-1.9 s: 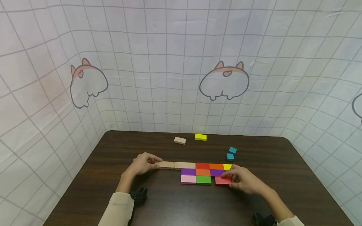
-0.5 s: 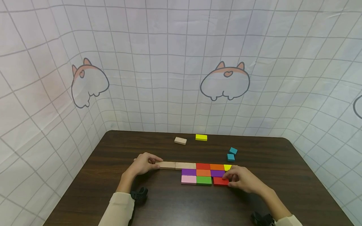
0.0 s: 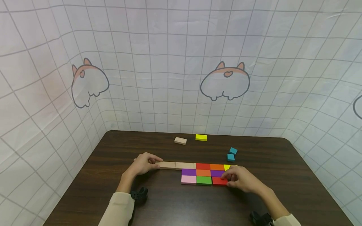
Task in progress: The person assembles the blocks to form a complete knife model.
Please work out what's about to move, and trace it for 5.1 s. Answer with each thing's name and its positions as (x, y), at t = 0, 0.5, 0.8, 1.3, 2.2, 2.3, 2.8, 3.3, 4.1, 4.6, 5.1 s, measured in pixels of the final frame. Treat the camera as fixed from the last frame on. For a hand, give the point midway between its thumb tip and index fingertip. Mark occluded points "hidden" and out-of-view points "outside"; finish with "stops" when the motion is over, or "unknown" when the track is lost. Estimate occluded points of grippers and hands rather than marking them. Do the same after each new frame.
yellow rectangular block: (201, 137) (201, 137) (201, 137) (201, 137) (201, 137) (201, 137) (200, 138) (201, 143) (204, 148) (207, 158) (205, 174)
right hand: (222, 179) (221, 179) (221, 179) (215, 164) (203, 138) (203, 138) (201, 138) (203, 141) (205, 147) (208, 158) (206, 171)

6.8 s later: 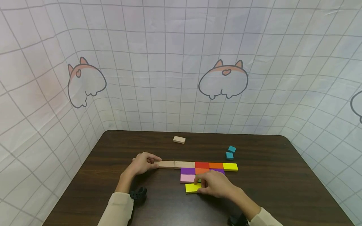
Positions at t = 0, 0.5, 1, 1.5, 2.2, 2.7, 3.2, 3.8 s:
right hand: (195, 185) (193, 184) (191, 184) (191, 183) (192, 183) (192, 175) (187, 148) (182, 141)

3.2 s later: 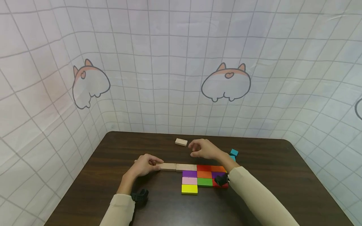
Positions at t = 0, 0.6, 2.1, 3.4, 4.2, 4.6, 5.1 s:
short plain wooden block: (181, 142) (181, 142) (186, 146) (210, 175) (211, 188) (210, 190) (208, 190)
right hand: (189, 150) (184, 143) (187, 146) (211, 174) (212, 185) stops

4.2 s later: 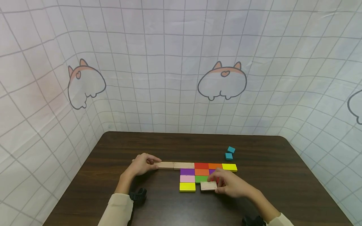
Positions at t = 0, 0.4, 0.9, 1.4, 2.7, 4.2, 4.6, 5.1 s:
left hand: (160, 162) (160, 162) (160, 162) (160, 162) (160, 162) (155, 156) (150, 148) (156, 157)
right hand: (209, 183) (209, 185) (208, 185) (207, 185) (205, 185) (233, 149) (239, 143) (228, 152)

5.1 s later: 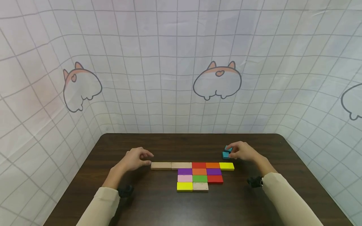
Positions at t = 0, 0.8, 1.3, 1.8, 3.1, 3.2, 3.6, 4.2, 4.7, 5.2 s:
small teal square block: (226, 155) (232, 153) (237, 163) (232, 172) (225, 172) stops
small teal square block: (228, 149) (228, 149) (228, 149) (228, 149) (228, 149) (228, 149) (228, 149) (228, 148) (229, 149) (232, 154)
left hand: (153, 158) (155, 163) (154, 163) (154, 163) (155, 163) (156, 162) (161, 161) stops
right hand: (225, 151) (230, 151) (235, 162) (230, 170) (228, 157) (229, 153) (229, 143) (226, 147) (227, 147) (230, 153)

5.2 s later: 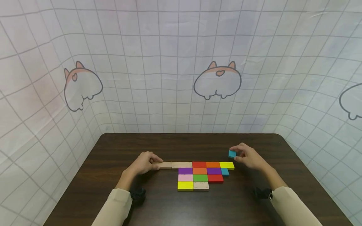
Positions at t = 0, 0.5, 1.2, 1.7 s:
small teal square block: (232, 154) (230, 171) (215, 185) (213, 186)
right hand: (230, 153) (227, 169) (214, 182) (213, 183)

